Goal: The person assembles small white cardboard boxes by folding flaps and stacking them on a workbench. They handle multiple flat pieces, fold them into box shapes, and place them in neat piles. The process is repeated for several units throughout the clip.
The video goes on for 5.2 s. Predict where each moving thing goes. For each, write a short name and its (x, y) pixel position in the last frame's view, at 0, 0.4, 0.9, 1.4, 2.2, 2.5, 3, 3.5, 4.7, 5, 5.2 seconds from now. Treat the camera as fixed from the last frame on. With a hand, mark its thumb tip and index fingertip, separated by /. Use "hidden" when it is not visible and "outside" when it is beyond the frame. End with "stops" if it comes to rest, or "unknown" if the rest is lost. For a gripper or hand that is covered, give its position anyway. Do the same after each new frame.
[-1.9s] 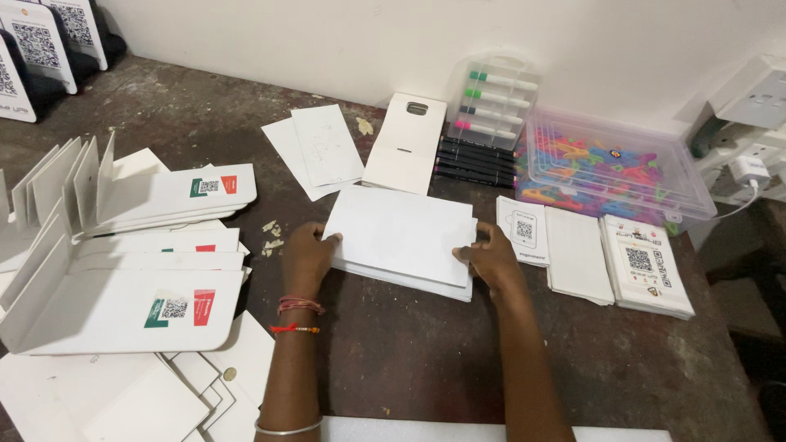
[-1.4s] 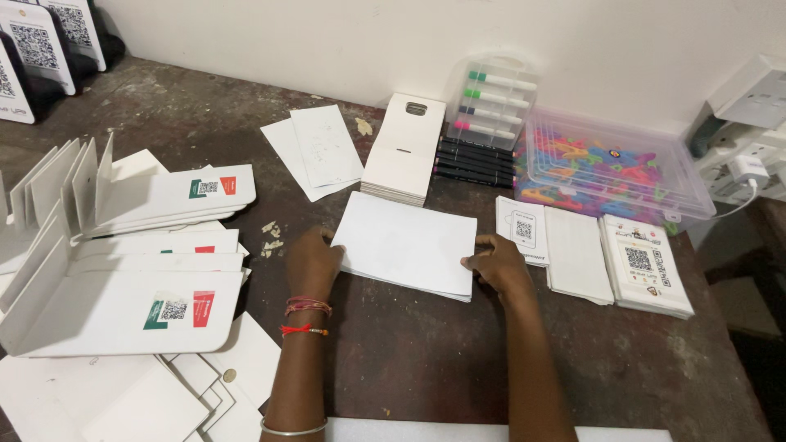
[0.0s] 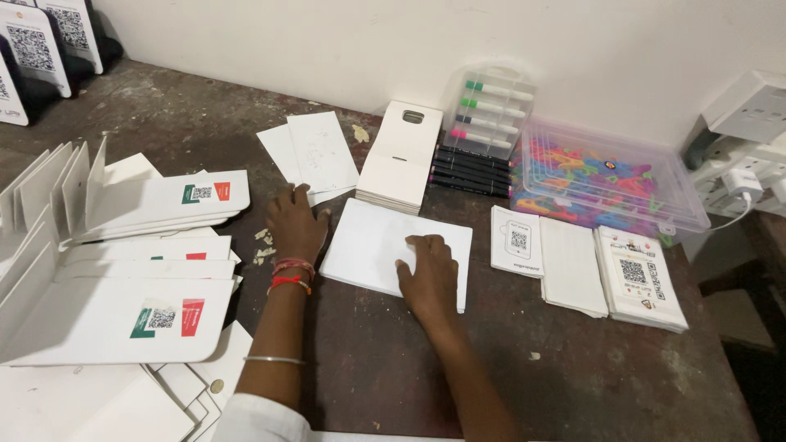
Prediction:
white paper slips with scribbles: (311, 155) (312, 153) (312, 152) (330, 202) (422, 211) (423, 232) (422, 229) (406, 245) stops
left hand: (327, 214)/(305, 189) (329, 199)/(309, 179) (303, 195)/(302, 192) (381, 209)/(375, 203) (364, 219)/(309, 187) (367, 232)/(342, 206) (352, 228)/(350, 225) (345, 234)/(337, 217) (351, 247)/(340, 222) stops
right hand: (399, 265)/(411, 240) (394, 268)/(403, 246) (396, 271)/(403, 250) (427, 221)/(404, 229) (470, 230)/(474, 217) (468, 238)/(472, 226) (475, 241)/(478, 232) (465, 251)/(473, 235) (431, 314)/(458, 242) (430, 315)/(456, 242) (434, 309)/(459, 242)

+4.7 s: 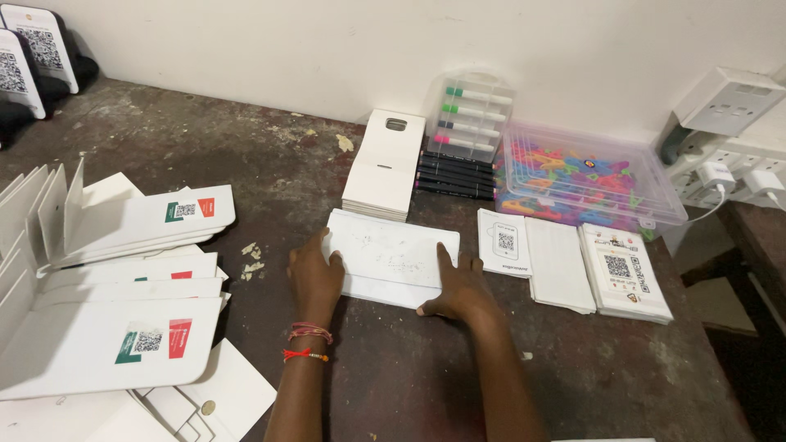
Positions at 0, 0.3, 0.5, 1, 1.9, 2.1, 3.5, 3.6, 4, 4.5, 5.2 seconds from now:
white paper slips with scribbles: (392, 249) (392, 249) (392, 247) (391, 248) (389, 249) (389, 247) (371, 257) (364, 260) (382, 309) stops
white L-shaped QR stands: (103, 344) (103, 344) (103, 344) (103, 344) (103, 344) (103, 344) (103, 344) (103, 344) (103, 344) (83, 341) (102, 337)
left hand: (337, 257)/(324, 232) (337, 256)/(325, 231) (336, 255)/(324, 228) (338, 257)/(325, 231) (332, 253)/(320, 230) (333, 258)/(320, 230) (319, 264)/(302, 233) (326, 267)/(310, 238) (285, 278)/(256, 246) (216, 299)/(197, 271) (228, 293)/(211, 280)
right hand: (420, 320)/(443, 246) (419, 320)/(441, 246) (423, 314)/(445, 245) (430, 271)/(460, 243) (441, 261)/(462, 244) (441, 261)/(461, 244) (427, 255)/(446, 229) (406, 259)/(424, 233) (323, 304)/(331, 273) (299, 326)/(305, 295) (294, 335)/(299, 302)

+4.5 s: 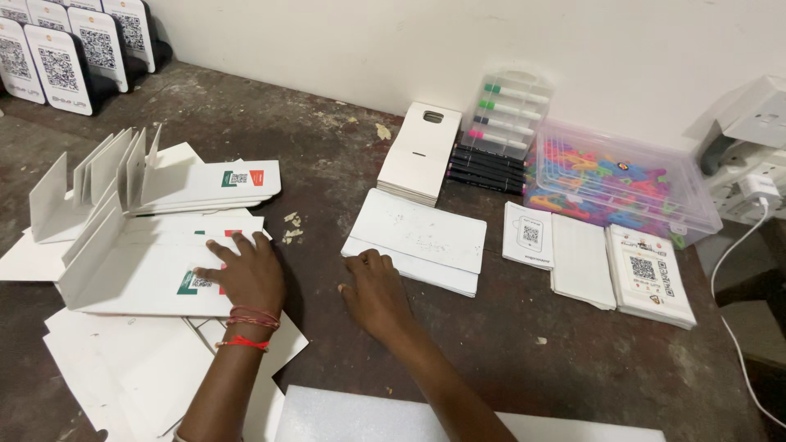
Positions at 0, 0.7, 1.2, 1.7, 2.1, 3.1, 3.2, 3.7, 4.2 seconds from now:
white L-shaped QR stands: (160, 279) (176, 276) (222, 288) (237, 289) (320, 250) (407, 209) (408, 214) (419, 222) (421, 216)
left hand: (266, 261)/(253, 234) (278, 255)/(264, 242) (324, 266)/(315, 254) (350, 261)/(339, 244) (330, 243)/(314, 192) (352, 219)/(334, 195) (354, 221)/(338, 202) (369, 234)/(354, 206) (369, 233)/(361, 226)
right hand: (341, 288)/(347, 262) (336, 294)/(342, 266) (316, 320)/(317, 273) (333, 279)/(332, 242) (379, 253)/(372, 232) (462, 231)/(472, 208) (460, 237)/(472, 219) (471, 231)/(472, 214) (477, 227)/(479, 209)

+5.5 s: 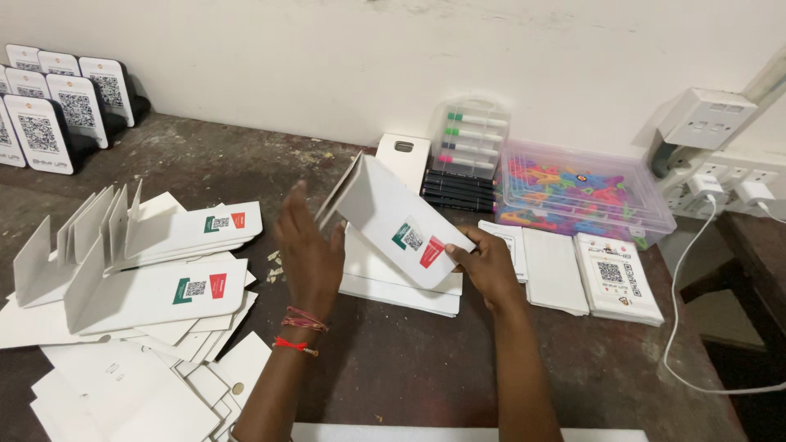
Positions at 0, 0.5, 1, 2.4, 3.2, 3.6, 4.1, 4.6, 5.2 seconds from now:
white L-shaped QR stands: (388, 217) (372, 193) (315, 159) (342, 158) (341, 155) (340, 157) (337, 164) stops
white L-shaped QR stands: (193, 228) (193, 228) (193, 228) (193, 228) (193, 228) (193, 228) (178, 229) (175, 227) (278, 226)
left hand: (339, 228)/(304, 193) (369, 237)/(365, 228) (303, 197)/(306, 188) (327, 194)/(324, 189) (352, 212)/(319, 179) (342, 211)/(313, 177) (276, 247)/(254, 207) (250, 227)/(246, 230) (287, 211)/(273, 182)
right hand: (445, 245)/(444, 234) (399, 234)/(402, 230) (348, 217)/(350, 207) (362, 216)/(364, 194) (363, 216)/(365, 194) (363, 215)/(365, 194) (298, 235)/(301, 209) (275, 241)/(280, 243) (339, 227)/(334, 224)

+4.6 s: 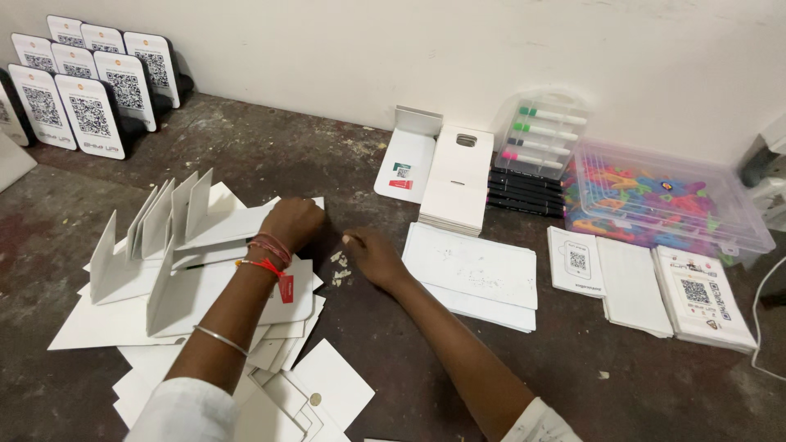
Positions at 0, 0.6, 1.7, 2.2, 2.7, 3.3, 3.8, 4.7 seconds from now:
white L-shaped QR stands: (248, 223) (368, 233) (357, 215) (394, 195) (395, 183) (406, 163) (406, 159) (407, 153)
left hand: (313, 222)/(308, 224) (366, 212)/(354, 181) (324, 207)/(308, 197) (358, 200)/(344, 202) (362, 200)/(360, 193) (378, 192)/(368, 186) (378, 191)/(375, 184) (390, 190)/(389, 190)
right hand: (344, 240)/(346, 241) (411, 228)/(402, 224) (380, 256)/(384, 261) (423, 219)/(402, 224) (410, 215)/(403, 224) (409, 220)/(409, 195) (403, 201)/(397, 194) (400, 192)/(401, 188)

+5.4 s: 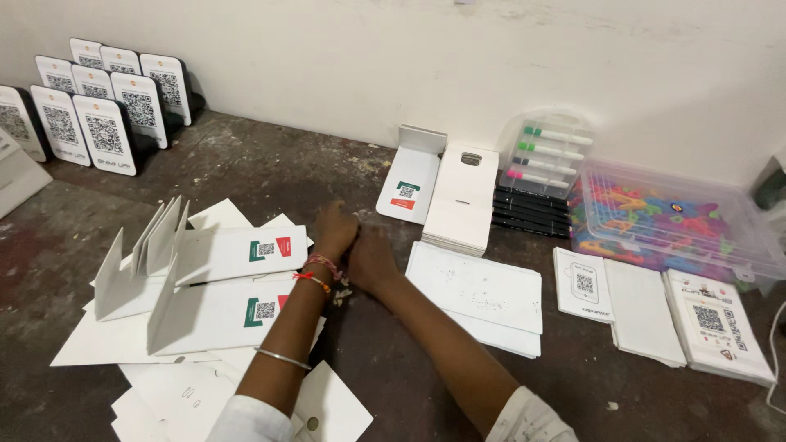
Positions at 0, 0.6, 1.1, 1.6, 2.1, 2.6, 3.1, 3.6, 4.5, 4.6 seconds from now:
white L-shaped QR stands: (226, 314) (232, 315) (266, 312) (309, 285) (303, 282) (353, 243) (356, 256) (404, 222) (410, 190) (410, 188)
left hand: (352, 211)/(340, 198) (214, 230)/(206, 222) (194, 232)/(201, 216) (242, 250)/(261, 226) (266, 239)/(269, 233) (304, 216)/(295, 198) (319, 228)/(305, 215) (380, 243)/(357, 232) (377, 217)/(377, 208) (380, 214)/(379, 205)
right hand: (341, 256)/(344, 237) (271, 358)/(286, 289) (317, 355)/(321, 277) (345, 336)/(364, 271) (331, 334)/(356, 285) (382, 278)/(390, 265) (379, 280)/(387, 291) (420, 236)/(413, 252) (396, 247)/(396, 239) (398, 242)/(398, 237)

